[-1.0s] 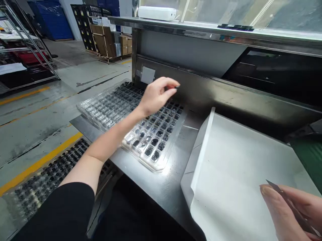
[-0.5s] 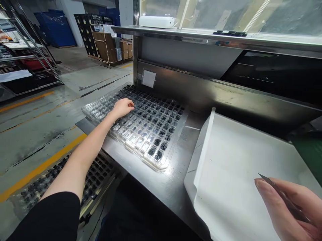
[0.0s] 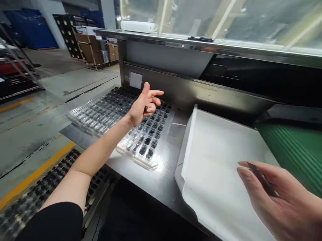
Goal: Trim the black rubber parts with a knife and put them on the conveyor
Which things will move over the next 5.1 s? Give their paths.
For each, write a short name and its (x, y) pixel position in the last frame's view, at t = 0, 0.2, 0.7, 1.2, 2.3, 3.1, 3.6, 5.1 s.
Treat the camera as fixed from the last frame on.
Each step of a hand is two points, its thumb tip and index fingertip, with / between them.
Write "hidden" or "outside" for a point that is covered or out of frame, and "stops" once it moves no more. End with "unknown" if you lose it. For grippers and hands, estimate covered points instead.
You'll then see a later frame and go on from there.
metal utility knife: (263, 179) (271, 184) (242, 176) (241, 176) (274, 184) (280, 187) (282, 188) (274, 175)
small black rubber part: (146, 108) (195, 136) (220, 164) (224, 165) (251, 163) (253, 162) (255, 161) (250, 156)
left hand: (151, 78)/(164, 94) (221, 101)/(231, 120) (259, 137)/(258, 148) (254, 140)/(258, 151) (256, 163)/(248, 155) (256, 173)/(258, 159) (256, 168)/(259, 162) (253, 153)/(248, 157)
right hand: (237, 165)/(245, 164) (242, 168)/(250, 165) (222, 167)/(226, 164) (222, 168)/(227, 165) (260, 163)/(247, 161) (265, 163)/(251, 163) (263, 163)/(254, 167) (258, 169)/(261, 149)

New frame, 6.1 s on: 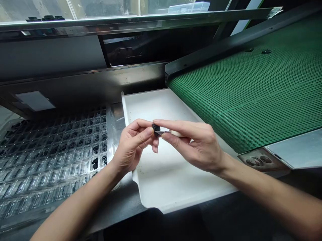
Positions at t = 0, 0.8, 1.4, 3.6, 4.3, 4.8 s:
metal utility knife: (172, 134) (172, 134) (172, 134) (168, 133) (169, 136) (181, 129)
left hand: (155, 127)/(156, 127) (155, 127)/(155, 128) (155, 126)/(155, 129) (40, 151)/(42, 150) (95, 123)/(98, 123) (168, 154)/(161, 153)
right hand: (165, 134)/(155, 121) (165, 134)/(154, 121) (165, 134)/(153, 122) (160, 135)/(157, 122) (163, 134)/(150, 128) (169, 128)/(164, 103)

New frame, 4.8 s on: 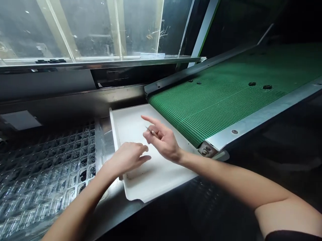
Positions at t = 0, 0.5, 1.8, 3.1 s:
metal utility knife: (153, 133) (147, 142) stops
left hand: (150, 156)/(145, 157) (147, 155)/(143, 155) (143, 133)/(140, 143) (141, 134)/(139, 145)
right hand: (144, 132)/(141, 115) (138, 142)/(134, 142) (141, 130)/(142, 139) (138, 130)/(139, 142)

